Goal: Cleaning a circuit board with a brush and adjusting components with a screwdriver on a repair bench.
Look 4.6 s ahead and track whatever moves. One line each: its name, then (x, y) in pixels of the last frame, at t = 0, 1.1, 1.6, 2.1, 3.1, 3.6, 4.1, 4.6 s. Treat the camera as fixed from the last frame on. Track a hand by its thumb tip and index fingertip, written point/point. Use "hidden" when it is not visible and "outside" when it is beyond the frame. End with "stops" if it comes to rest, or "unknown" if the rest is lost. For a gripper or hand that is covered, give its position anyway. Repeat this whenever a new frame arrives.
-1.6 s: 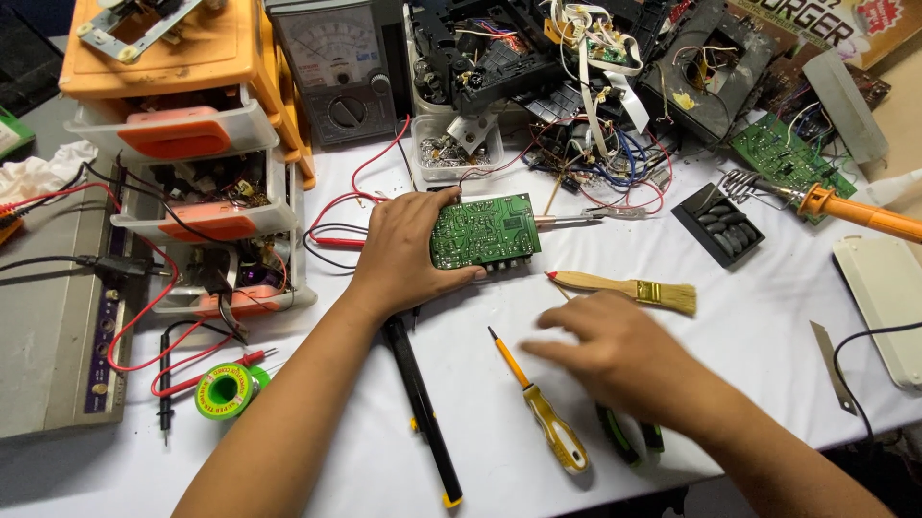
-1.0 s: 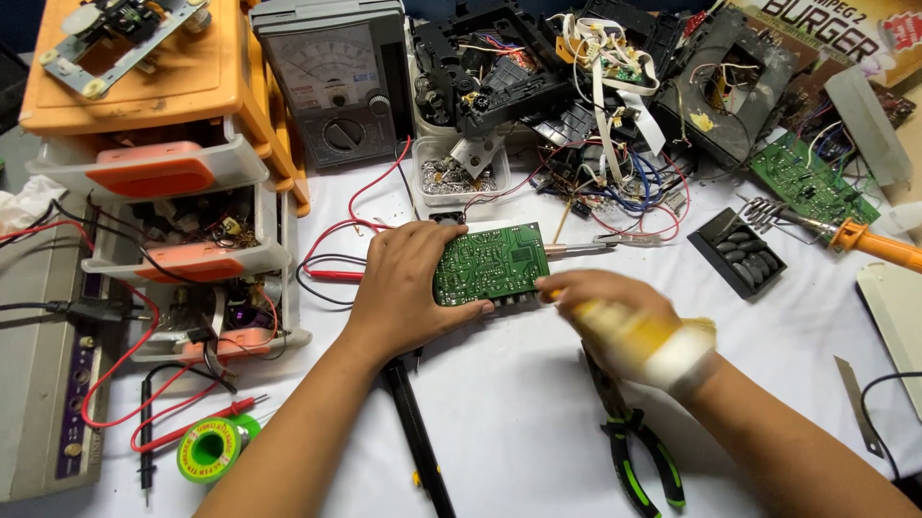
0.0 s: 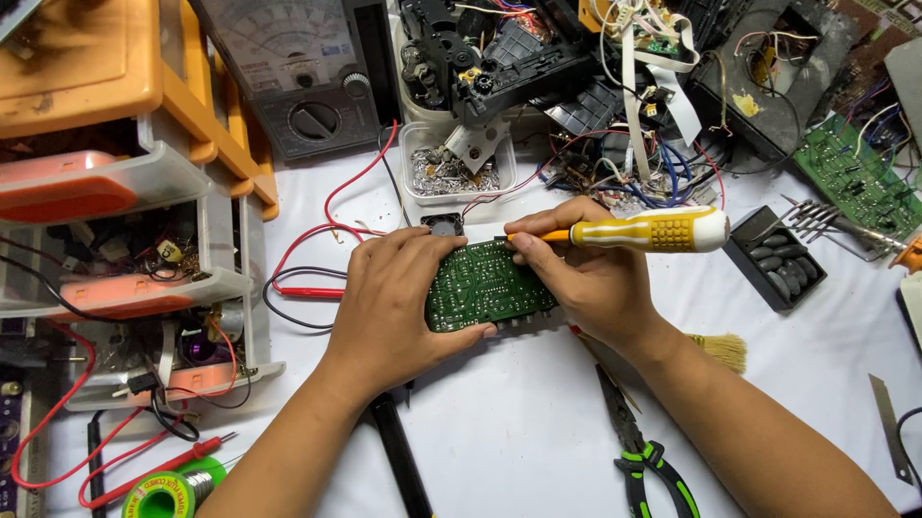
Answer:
yellow and white screwdriver: (608, 233) (587, 268) (595, 252) (628, 244) (608, 262) (607, 263) (608, 263) (617, 257)
right hand: (524, 237)/(533, 230) (502, 249)/(516, 250) (509, 244)/(523, 242) (530, 237)/(554, 228) (511, 247)/(523, 242) (511, 245)/(521, 242) (513, 249)/(526, 248) (521, 243)/(533, 240)

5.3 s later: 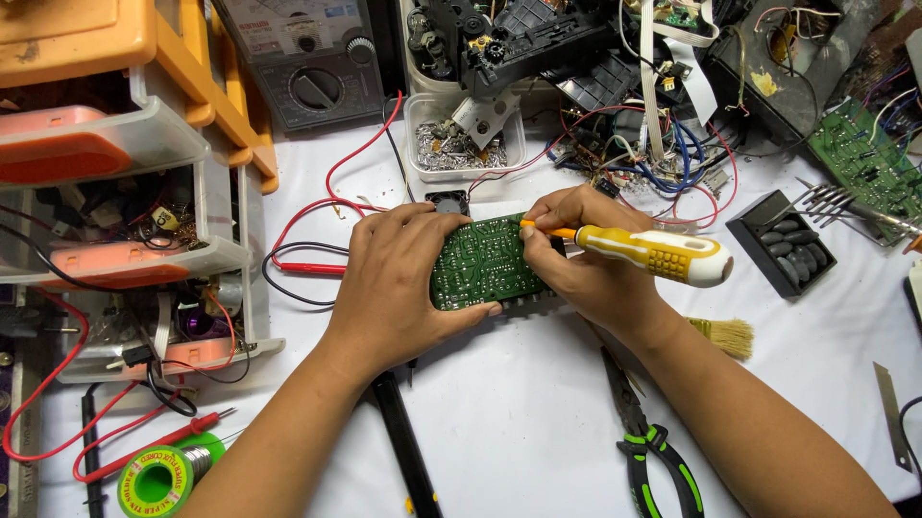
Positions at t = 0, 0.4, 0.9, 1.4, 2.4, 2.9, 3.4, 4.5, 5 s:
yellow and white screwdriver: (619, 243) (618, 243) (619, 240) (615, 245) (605, 246) (604, 250) (611, 243) (601, 253) (594, 247)
right hand: (523, 227)/(535, 226) (523, 221)/(535, 221) (520, 223)/(534, 222) (525, 226)/(532, 226) (512, 224)/(523, 223) (511, 224)/(523, 225) (512, 221)/(525, 221) (511, 229)/(518, 231) (503, 226)/(512, 224)

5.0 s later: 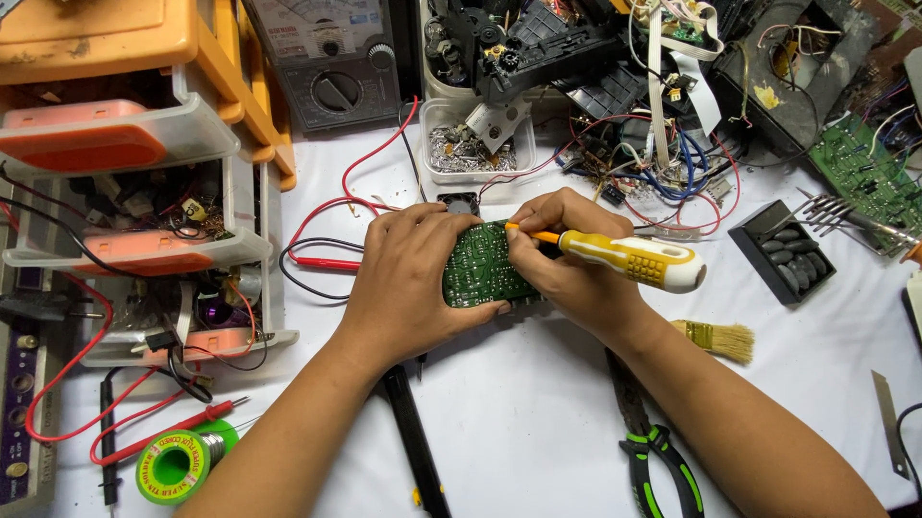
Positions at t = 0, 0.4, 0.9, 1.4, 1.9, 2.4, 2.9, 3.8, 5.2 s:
yellow and white screwdriver: (601, 249) (597, 256) (597, 260) (605, 245) (601, 245) (595, 253) (595, 252) (595, 219) (590, 247)

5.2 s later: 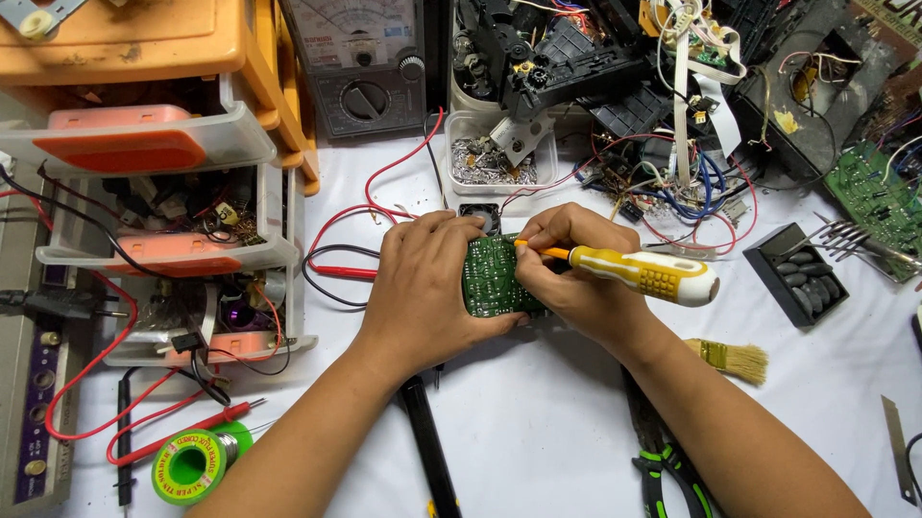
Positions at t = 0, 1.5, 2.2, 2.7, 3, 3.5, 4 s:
yellow and white screwdriver: (611, 265) (603, 270) (601, 271) (601, 270) (602, 272) (644, 241) outside
right hand: (519, 243)/(530, 245) (520, 243)/(528, 247) (517, 243)/(526, 246) (516, 240)/(524, 245) (518, 244)/(525, 249) (544, 224)/(561, 225) outside

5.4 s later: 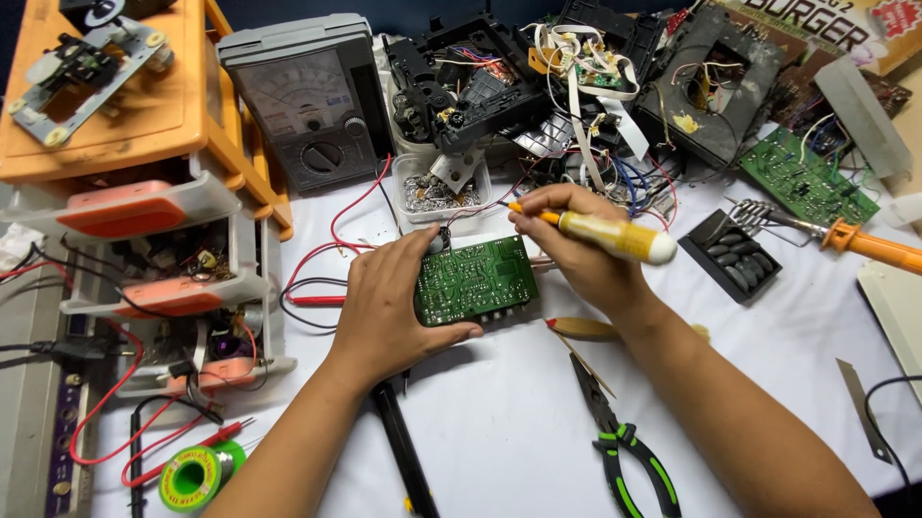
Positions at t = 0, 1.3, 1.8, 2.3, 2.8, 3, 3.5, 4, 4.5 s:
yellow and white screwdriver: (591, 227) (589, 269) (582, 275) (582, 274) (579, 273) (577, 277) (576, 278) (573, 279) (567, 280)
left hand: (476, 335)/(437, 226) (475, 323)/(449, 245) stops
right hand: (519, 218)/(526, 209) (519, 249)/(531, 243) (509, 247)/(521, 243) (513, 254)/(526, 252) (516, 254)/(524, 247) (523, 255)/(527, 253) (512, 259)/(525, 251) (520, 255)/(526, 258) (508, 248)/(517, 256)

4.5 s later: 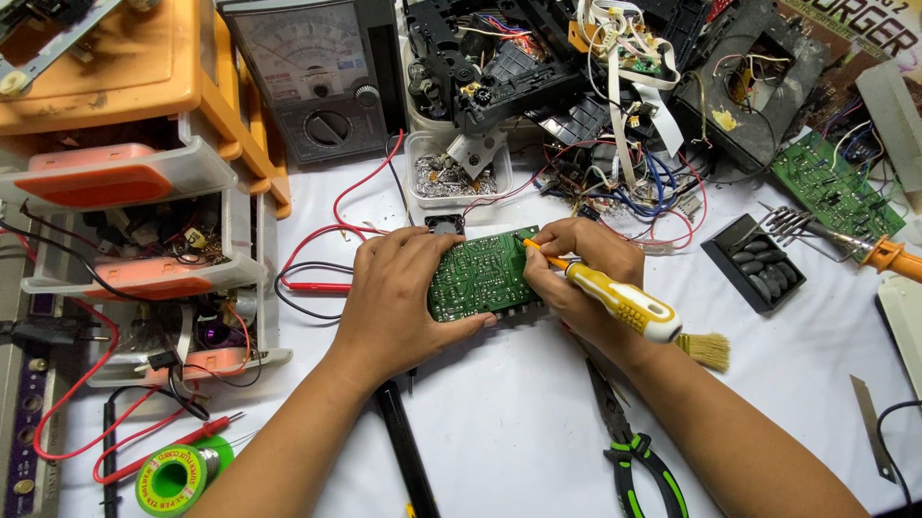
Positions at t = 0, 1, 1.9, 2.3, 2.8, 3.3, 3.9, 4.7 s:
yellow and white screwdriver: (594, 283) (592, 286) (707, 265) (645, 347) (504, 400) stops
wooden paintbrush with red tip: (658, 344) (658, 344) (658, 344) (658, 344) (658, 344) (649, 346) (698, 261) (557, 199)
right hand: (532, 245)/(540, 254) (540, 244)/(543, 254) (628, 205)/(641, 207) (603, 319)/(608, 293) (516, 406)/(518, 393) (658, 363)/(649, 328) (644, 269)/(643, 250) (534, 212)/(535, 191)

